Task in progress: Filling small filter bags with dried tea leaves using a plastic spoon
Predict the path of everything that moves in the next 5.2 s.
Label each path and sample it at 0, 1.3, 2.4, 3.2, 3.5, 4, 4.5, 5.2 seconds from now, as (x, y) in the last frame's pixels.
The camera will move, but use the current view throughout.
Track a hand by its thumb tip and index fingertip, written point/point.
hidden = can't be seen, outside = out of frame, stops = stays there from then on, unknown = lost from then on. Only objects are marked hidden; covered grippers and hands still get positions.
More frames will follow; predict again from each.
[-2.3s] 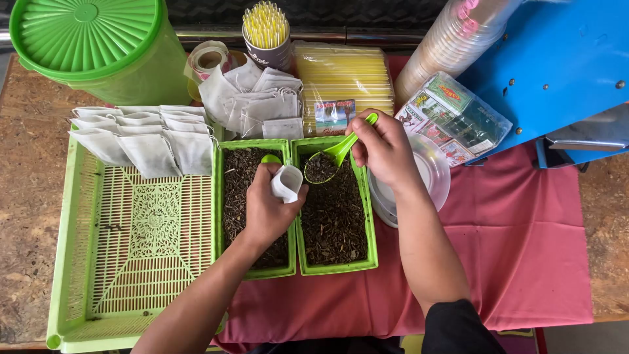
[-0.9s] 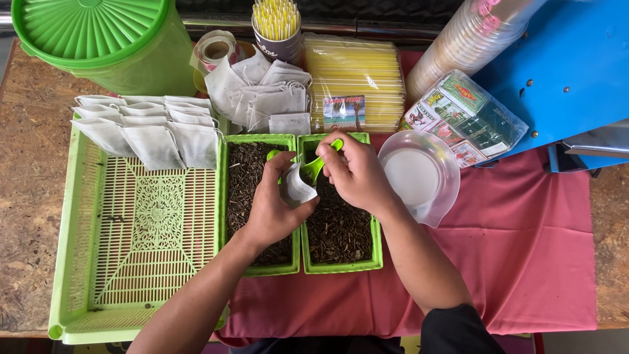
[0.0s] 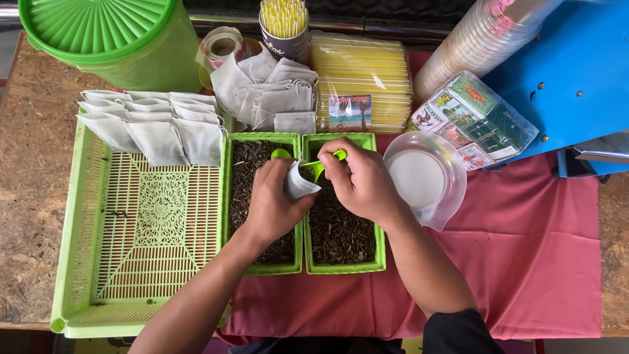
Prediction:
green plastic spoon: (316, 167) (318, 167) (316, 170) (338, 161) (337, 158) (354, 160) (334, 176) (333, 170)
white filter bag: (299, 183) (298, 184) (295, 189) (288, 180) stops
left hand: (313, 194)/(300, 168) (310, 192)/(297, 173) (316, 191)/(296, 171) (305, 182)/(289, 171) (302, 181)/(287, 174) (301, 183)/(292, 176) stops
right hand: (326, 155)/(321, 159) (333, 155)/(328, 158) (331, 161)/(325, 162) (348, 149)/(341, 145) (344, 146)/(339, 143) (360, 145)/(355, 146) (339, 161)/(334, 163) (337, 154)/(338, 159)

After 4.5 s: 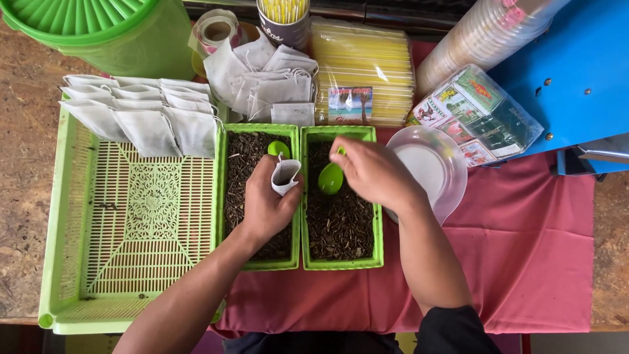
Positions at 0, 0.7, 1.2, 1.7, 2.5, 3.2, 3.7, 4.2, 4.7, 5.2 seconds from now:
green plastic spoon: (333, 172) (332, 166) (322, 184) (320, 202) (317, 191) (322, 168) (329, 176) (355, 179) (332, 154) (331, 142)
left hand: (296, 179)/(288, 168) (293, 179)/(286, 169) (293, 179)/(286, 171) (292, 178)/(286, 170) (291, 174)/(285, 165) (292, 174)/(283, 165) (294, 177)/(284, 167) (298, 178)/(284, 166) (300, 183)/(281, 159) (298, 181)/(279, 155)
right hand: (339, 156)/(333, 158) (337, 150)/(337, 154) (325, 165)/(318, 170) (320, 170)/(318, 172) (323, 159)/(324, 173) (330, 148)/(331, 151) (333, 154)/(325, 154) (361, 155)/(352, 153) (338, 145)/(335, 142) (339, 140)/(331, 130)

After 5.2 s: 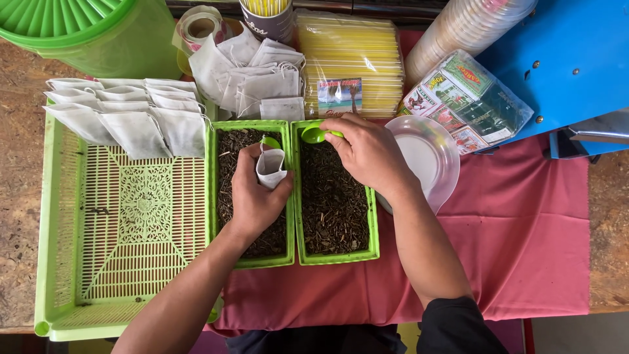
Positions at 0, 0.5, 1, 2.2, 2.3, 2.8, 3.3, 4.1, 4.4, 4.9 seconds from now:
green plastic spoon: (319, 135) (327, 139) (327, 152) (354, 136) (354, 135) (360, 134) (360, 130) (357, 135) (352, 132) (354, 131)
white filter bag: (271, 168) (271, 170) (273, 170) (275, 172) (274, 172) (275, 172) (276, 171) (280, 173) (283, 175) (288, 169)
left hand: (289, 176)/(268, 150) (289, 176)/(268, 153) (290, 177)/(270, 153) (287, 180)/(273, 160) (287, 178)/(273, 159) (288, 178)/(276, 163) (288, 178)/(275, 160) (292, 183)/(275, 158) (293, 189)/(279, 159) (302, 181)/(282, 154)
right hand: (327, 132)/(319, 123) (333, 135)/(327, 134) (327, 141)/(324, 146) (375, 107)/(367, 118) (375, 105)/(367, 116) (382, 100)/(370, 110) (385, 99)/(373, 107) (378, 103)/(369, 113) stops

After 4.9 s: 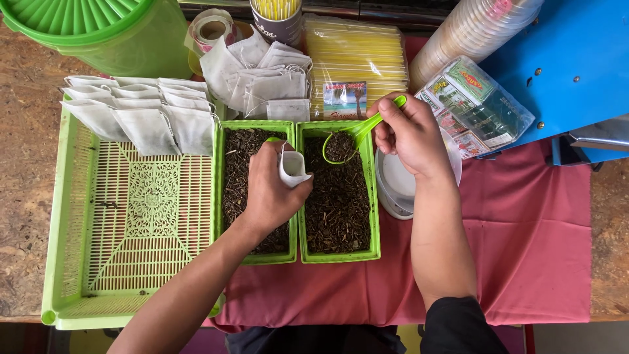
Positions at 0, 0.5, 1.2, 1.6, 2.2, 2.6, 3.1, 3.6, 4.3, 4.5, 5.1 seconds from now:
green plastic spoon: (358, 132) (355, 129) (324, 139) (315, 144) (305, 148) (307, 143) (304, 145) (295, 144) stops
right hand: (383, 103)/(371, 112) (381, 102)/(368, 111) (347, 121)/(336, 128) (336, 130)/(327, 137) (326, 138)/(319, 145) (328, 137)/(321, 143) (324, 138)/(318, 144) (315, 141)/(307, 143) (318, 138)/(312, 143) (319, 139)/(312, 144) (321, 136)/(314, 139)

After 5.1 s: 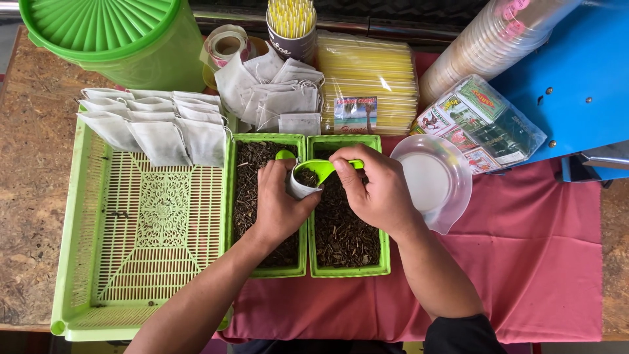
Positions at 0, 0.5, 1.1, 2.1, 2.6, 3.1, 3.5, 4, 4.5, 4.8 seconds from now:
green plastic spoon: (323, 168) (324, 169) (323, 169) (359, 148) (356, 155) (374, 142) stops
white filter bag: (302, 185) (302, 185) (303, 185) (303, 181) (303, 181) (301, 182) (313, 179) (318, 179) (318, 180) (315, 183)
left hand: (317, 193)/(297, 171) (317, 191)/(300, 172) (319, 190)/(300, 172) (320, 191)/(297, 169) (321, 192)/(298, 169) (317, 193)/(299, 170) (335, 204)/(309, 171) (331, 196)/(316, 190) (337, 204)/(325, 187) (328, 191)/(324, 192)
right hand: (338, 155)/(331, 157) (340, 155)/(331, 157) (338, 160)/(330, 159) (370, 133)/(368, 135) (378, 136)/(379, 130) (312, 193)/(303, 175) (330, 179)/(321, 177) (340, 167)/(334, 165) (335, 170)/(327, 164) (331, 170)/(325, 154)

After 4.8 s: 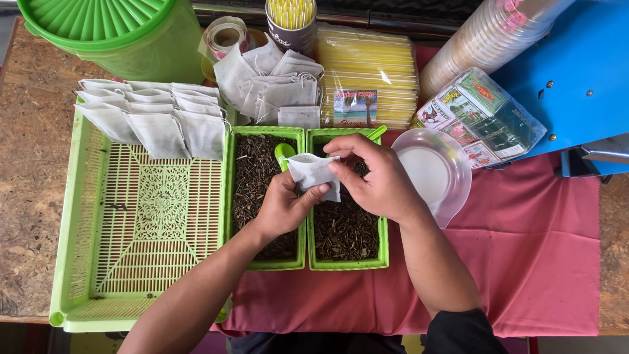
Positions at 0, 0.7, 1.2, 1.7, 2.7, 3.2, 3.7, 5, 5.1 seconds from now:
white filter bag: (314, 176) (318, 166) (317, 168) (317, 163) (314, 161) (317, 167) (323, 165) (301, 187) (301, 187)
left hand: (328, 184)/(324, 185) (298, 164)/(316, 177) (316, 164)/(317, 175) (327, 187)/(306, 160) (316, 177)/(303, 150) (318, 185)/(308, 152) (328, 197)/(300, 143) (318, 188)/(305, 164) (320, 187)/(306, 165)
right hand: (331, 162)/(325, 146) (334, 159)/(332, 157) (329, 158)/(326, 152) (334, 154)/(332, 146) (341, 160)/(344, 115) (334, 176)/(325, 154) (325, 175)/(325, 175) (314, 221)/(308, 213) (314, 222)/(309, 212)

